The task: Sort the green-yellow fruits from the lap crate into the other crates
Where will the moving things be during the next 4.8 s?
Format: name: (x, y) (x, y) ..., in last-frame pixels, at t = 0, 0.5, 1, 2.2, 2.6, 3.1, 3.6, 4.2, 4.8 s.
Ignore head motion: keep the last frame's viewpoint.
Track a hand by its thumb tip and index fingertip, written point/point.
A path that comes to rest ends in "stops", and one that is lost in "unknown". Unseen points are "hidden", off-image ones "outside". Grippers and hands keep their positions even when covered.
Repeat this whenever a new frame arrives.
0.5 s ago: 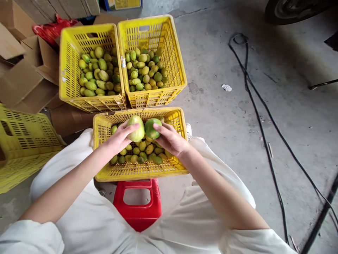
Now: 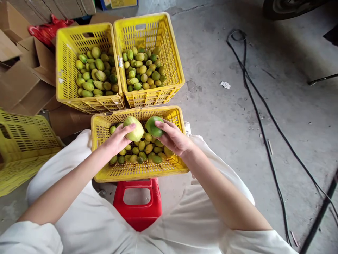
large light green fruit: (133, 129) (135, 125) (134, 127) (136, 125) (135, 132) (131, 131) (133, 125) (135, 126) (132, 139)
dark green fruit: (155, 126) (154, 125) (152, 127) (154, 127) (154, 129) (155, 126) (157, 123) (158, 124) (153, 115)
left hand: (138, 125)/(137, 123) (131, 121)/(132, 118) (131, 125)/(134, 119) (134, 123)/(135, 118) (139, 123)/(140, 123) (135, 120)/(135, 119) (129, 116)/(134, 117) (129, 119)/(134, 117) (135, 131)/(134, 132)
right hand: (152, 122)/(151, 119) (157, 121)/(154, 116) (157, 121)/(153, 117) (157, 120)/(154, 118) (147, 129)/(154, 120) (155, 120)/(154, 116) (161, 116)/(159, 114) (160, 117)/(157, 116) (162, 109)/(158, 111)

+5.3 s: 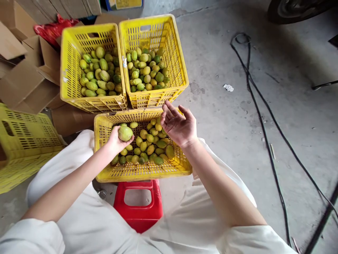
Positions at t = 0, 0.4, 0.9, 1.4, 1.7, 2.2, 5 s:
large light green fruit: (125, 133) (96, 71) (100, 88) stops
left hand: (121, 125)/(123, 124) (68, 87)/(81, 76) (81, 89)/(97, 86) (126, 129)/(122, 128) (129, 136)/(123, 130) (145, 144)/(142, 137) (150, 148)/(146, 135)
right hand: (176, 106)/(168, 102) (174, 110)/(169, 107) (172, 118)/(171, 113) (180, 118)/(182, 114) (200, 112)/(202, 109) (199, 114)/(203, 111) (157, 141)/(156, 127)

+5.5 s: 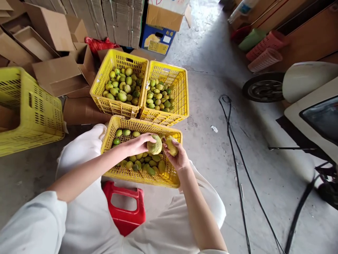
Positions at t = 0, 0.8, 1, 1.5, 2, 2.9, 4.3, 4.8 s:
rough yellow-green fruit: (154, 145) (154, 138) (156, 135) (156, 137) (154, 138) (156, 138) (150, 134) (153, 135)
smooth yellow fruit: (172, 146) (178, 143) (176, 142) (174, 143) (173, 144) (177, 142) (172, 146) (178, 144)
left hand: (159, 141)/(159, 139) (160, 131)/(158, 130) (159, 131)/(159, 128) (158, 131)/(158, 131) (157, 130)/(160, 130) (163, 137)/(159, 130) (155, 126)/(155, 127) (153, 127)/(156, 128)
right hand: (171, 140)/(170, 138) (184, 133)/(171, 137) (183, 136)/(176, 135) (176, 139)/(176, 134) (172, 140)/(174, 135) (180, 139)/(175, 132) (173, 140)/(171, 136) (178, 139)/(176, 134)

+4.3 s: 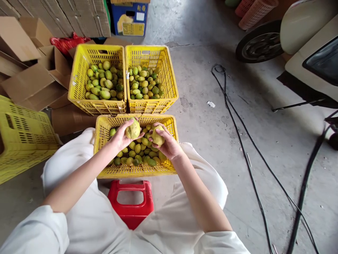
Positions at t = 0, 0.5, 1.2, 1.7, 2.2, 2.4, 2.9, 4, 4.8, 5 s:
rough yellow-green fruit: (133, 129) (138, 129) (137, 131) (137, 131) (140, 128) (136, 130) (137, 126) (137, 128) (134, 128) (132, 129)
smooth yellow fruit: (158, 135) (164, 132) (158, 134) (161, 133) (164, 128) (166, 131) (164, 130) (161, 128) (168, 129) (168, 130)
left hand: (135, 119)/(137, 120) (136, 121)/(139, 120) (142, 124)/(140, 123) (141, 125)/(140, 123) (137, 124)/(138, 121) (140, 124)/(140, 120) (134, 118)/(138, 116) (131, 121)/(139, 118) (132, 117)/(136, 119) (133, 118)/(136, 120)
right hand: (156, 130)/(156, 125) (161, 127)/(161, 122) (156, 129)/(156, 123) (160, 127)/(156, 124) (169, 122)/(162, 122) (166, 126)/(163, 124) (166, 124)/(162, 123) (168, 125)/(165, 122) stops

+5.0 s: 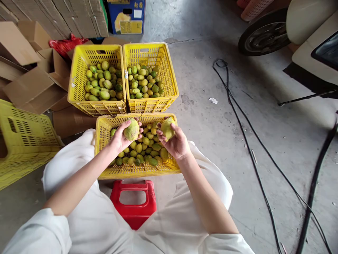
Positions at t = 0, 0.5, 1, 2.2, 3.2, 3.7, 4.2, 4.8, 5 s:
smooth yellow fruit: (168, 129) (168, 129) (170, 127) (162, 129) (160, 133) (159, 133) (166, 134) (163, 129) (164, 131)
left hand: (132, 118)/(135, 120) (130, 115)/(133, 122) (130, 117)/(136, 118) (131, 118)/(138, 119) (133, 123)/(140, 119) (130, 118)/(133, 119) (132, 118)/(134, 120) (137, 125)/(141, 121) (134, 124)/(141, 123)
right hand: (169, 124)/(166, 120) (166, 126)/(165, 120) (169, 123)/(167, 121) (167, 125)/(161, 118) (165, 128)/(159, 123) (159, 130)/(156, 123) (166, 128)/(163, 122) (166, 123)/(160, 120) (168, 122)/(162, 120)

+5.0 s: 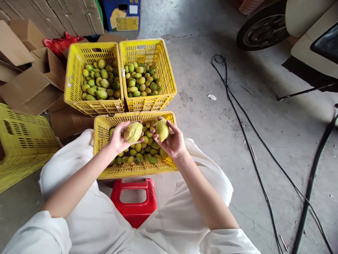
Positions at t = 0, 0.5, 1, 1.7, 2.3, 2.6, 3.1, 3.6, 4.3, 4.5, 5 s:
rough yellow-green fruit: (133, 133) (135, 131) (136, 140) (134, 142) (131, 138) (132, 137) (132, 137) (127, 131) (129, 144) (126, 143) (87, 74)
smooth yellow fruit: (162, 130) (163, 129) (158, 132) (154, 137) (157, 132) (160, 131) (161, 132) (156, 130) (144, 86) hidden hidden
left hand: (131, 123)/(139, 122) (136, 127)/(135, 125) (131, 133)/(137, 131) (132, 136)/(136, 135) (131, 134)/(136, 124) (129, 130)/(135, 128) (134, 129)/(137, 129) (128, 126)/(130, 124) (130, 137)/(129, 137) (124, 135)/(124, 133) (85, 105)/(94, 103)
right hand: (166, 120)/(160, 119) (163, 126)/(159, 119) (160, 128)/(156, 120) (159, 137)/(153, 124) (162, 130)/(158, 120) (161, 126)/(157, 120) (161, 123)/(156, 123) (156, 128)/(152, 121) (177, 111)/(166, 106) (169, 117)/(163, 113) (163, 123)/(160, 121)

